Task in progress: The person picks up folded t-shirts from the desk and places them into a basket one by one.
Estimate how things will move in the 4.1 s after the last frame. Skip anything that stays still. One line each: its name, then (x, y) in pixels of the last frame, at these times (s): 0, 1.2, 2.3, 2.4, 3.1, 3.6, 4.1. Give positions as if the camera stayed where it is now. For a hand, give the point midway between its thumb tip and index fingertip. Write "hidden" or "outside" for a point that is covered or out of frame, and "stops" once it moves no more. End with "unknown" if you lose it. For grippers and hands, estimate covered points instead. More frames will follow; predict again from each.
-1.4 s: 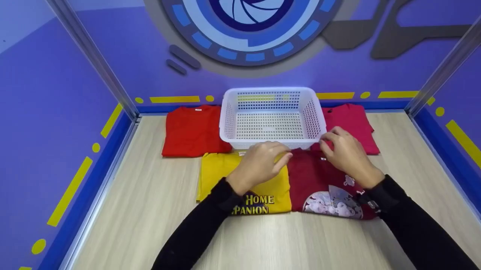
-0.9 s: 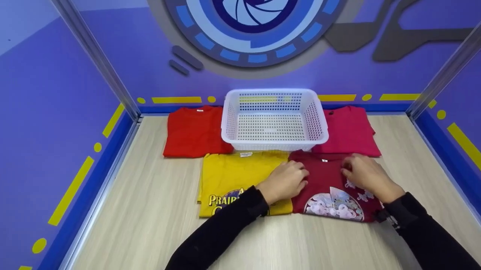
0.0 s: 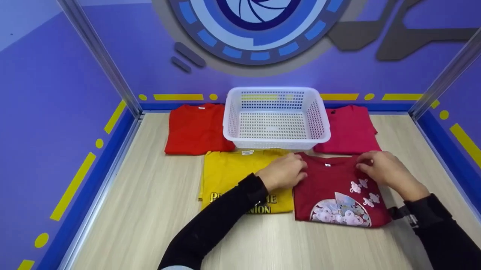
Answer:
dark red t-shirt with white print: (338, 190) (338, 190) (338, 174) (338, 168) (323, 138) (292, 140) (279, 139)
left hand: (307, 177) (302, 167) (307, 153) (306, 150) (287, 121) (258, 123) (244, 123)
right hand: (358, 168) (361, 166) (379, 149) (380, 145) (378, 117) (342, 123) (327, 125)

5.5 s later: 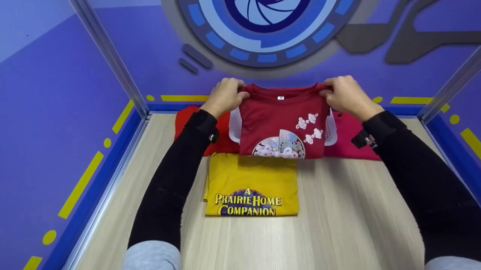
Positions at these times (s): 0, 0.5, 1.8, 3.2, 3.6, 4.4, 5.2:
left hand: (251, 97) (254, 103) (252, 109) (266, 137) (269, 134) (261, 162) (230, 169)
right hand: (321, 95) (318, 105) (314, 111) (306, 138) (302, 140) (284, 162) (278, 170)

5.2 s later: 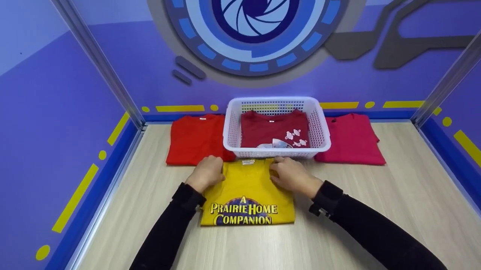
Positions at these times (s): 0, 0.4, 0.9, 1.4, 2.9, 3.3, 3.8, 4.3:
yellow t-shirt with lettering: (247, 191) (248, 191) (259, 194) (277, 196) (283, 197) stops
left hand: (225, 178) (225, 178) (235, 179) (250, 180) (244, 172) (245, 173) (248, 170) (247, 168)
right hand: (273, 178) (273, 178) (283, 180) (299, 182) (315, 167) (311, 169) (312, 169) (316, 167)

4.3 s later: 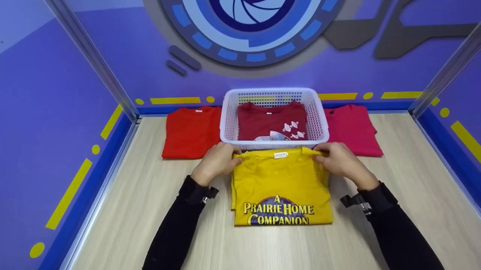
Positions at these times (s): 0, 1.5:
yellow t-shirt with lettering: (281, 187) (280, 139)
left hand: (245, 161) (236, 118)
right hand: (314, 159) (330, 113)

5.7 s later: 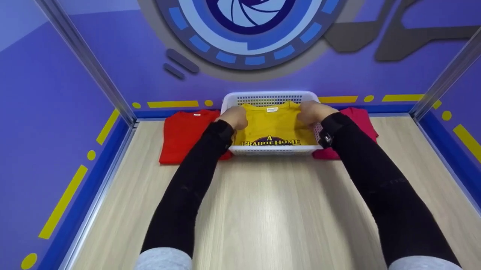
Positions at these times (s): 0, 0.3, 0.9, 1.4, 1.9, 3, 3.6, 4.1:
pink t-shirt: (358, 124) (358, 124) (358, 124) (358, 124) (358, 124) (358, 124) (358, 124) (352, 142)
left hand: (246, 127) (256, 139) (262, 147) (273, 157) (269, 174) (264, 181) (266, 181) (268, 182)
right hand: (302, 124) (296, 136) (296, 143) (290, 153) (290, 173) (309, 167) (335, 138) (347, 138)

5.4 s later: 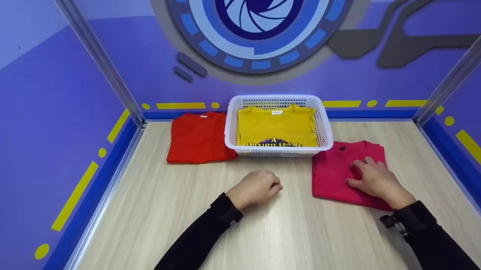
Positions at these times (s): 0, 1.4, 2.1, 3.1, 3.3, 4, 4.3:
pink t-shirt: (349, 173) (352, 190) (320, 191) (289, 189) stops
left hand: (282, 190) (324, 191) (295, 193) (266, 186) (263, 186) (252, 166) (251, 168)
right hand: (352, 178) (357, 183) (327, 185) (298, 182) (296, 182) (316, 163) (313, 165)

